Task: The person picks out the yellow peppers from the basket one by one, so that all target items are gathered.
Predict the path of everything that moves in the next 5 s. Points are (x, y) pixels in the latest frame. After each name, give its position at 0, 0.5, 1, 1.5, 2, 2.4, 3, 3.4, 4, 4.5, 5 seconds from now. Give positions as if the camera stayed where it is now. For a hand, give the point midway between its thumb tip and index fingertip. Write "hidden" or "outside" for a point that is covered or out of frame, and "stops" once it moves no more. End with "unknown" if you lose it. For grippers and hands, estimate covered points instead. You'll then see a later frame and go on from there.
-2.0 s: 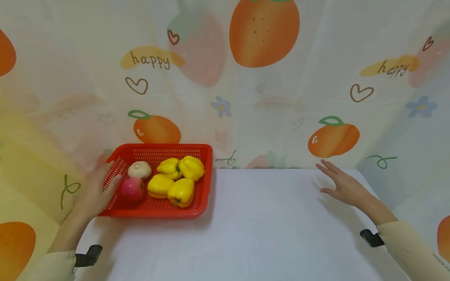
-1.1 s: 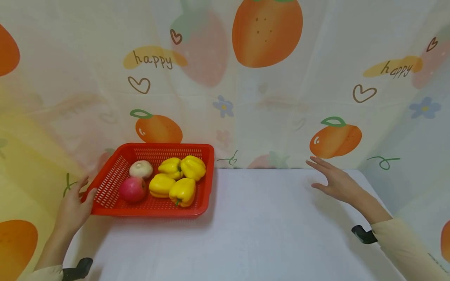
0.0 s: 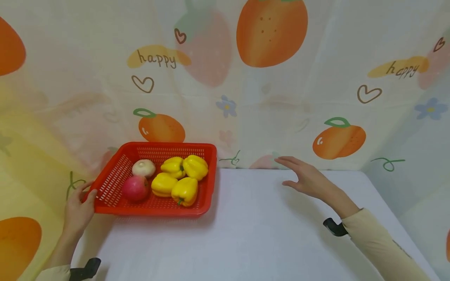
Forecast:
yellow bell pepper: (185, 191) (185, 191) (185, 191) (185, 191) (185, 191) (185, 191) (183, 191) (182, 192) (181, 188) (190, 168) (222, 156)
right hand: (275, 172) (256, 167) (236, 168) (213, 173) (184, 185) (174, 193) (171, 199) (174, 197) (173, 189) (185, 168) (217, 155)

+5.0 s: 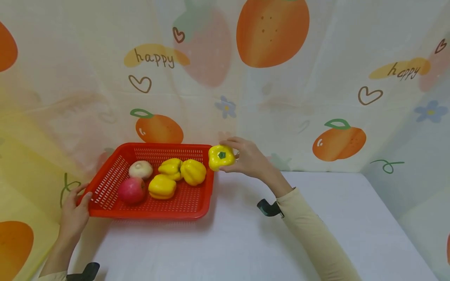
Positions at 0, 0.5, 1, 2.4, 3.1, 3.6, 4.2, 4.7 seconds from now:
yellow bell pepper: (221, 158) (237, 161) (242, 166) (251, 173) stops
right hand: (216, 157) (231, 160) (238, 164) (247, 167) (241, 159) (226, 159) (198, 165) (189, 169)

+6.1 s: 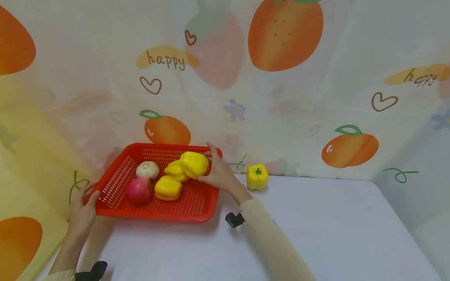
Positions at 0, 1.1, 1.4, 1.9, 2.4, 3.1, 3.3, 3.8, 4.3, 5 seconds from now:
yellow bell pepper: (194, 165) (202, 158) (205, 160) (210, 165) (220, 166) (254, 159) (269, 156) (286, 161) (290, 173) (291, 177)
right hand: (197, 160) (202, 156) (203, 159) (208, 162) (218, 163) (251, 157) (263, 155) (281, 159) (283, 169) (285, 172)

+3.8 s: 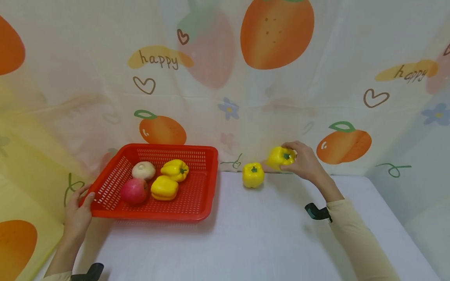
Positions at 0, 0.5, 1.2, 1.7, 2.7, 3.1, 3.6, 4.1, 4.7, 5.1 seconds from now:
yellow bell pepper: (281, 158) (284, 171) (285, 175) stops
right hand: (276, 157) (278, 167) (280, 170) (282, 169) (260, 154) (242, 151) (219, 156) (198, 160) (164, 183) (153, 190)

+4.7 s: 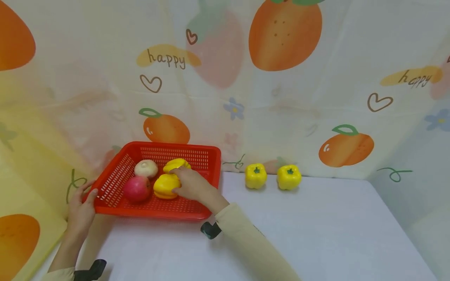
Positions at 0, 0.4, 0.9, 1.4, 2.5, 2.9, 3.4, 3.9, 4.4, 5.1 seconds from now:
yellow bell pepper: (167, 186) (164, 188) (165, 186) (167, 188) (177, 186) (188, 179) (203, 173) (220, 167) (241, 163) (286, 159)
right hand: (168, 181) (156, 188) (153, 186) (157, 190) (171, 184) (182, 179) (197, 172) (214, 167) (235, 164) (279, 159)

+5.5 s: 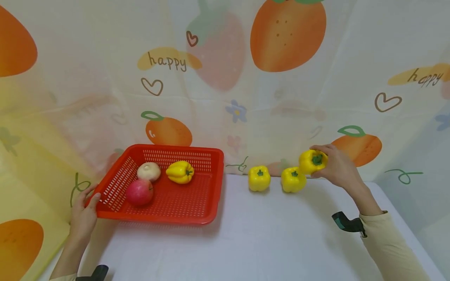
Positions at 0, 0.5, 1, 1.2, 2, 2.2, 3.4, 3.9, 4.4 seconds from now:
yellow bell pepper: (313, 162) (322, 171) (324, 183) stops
right hand: (305, 162) (315, 171) (320, 182) (319, 182) (303, 167) (293, 164) (221, 143) (200, 149) (187, 164)

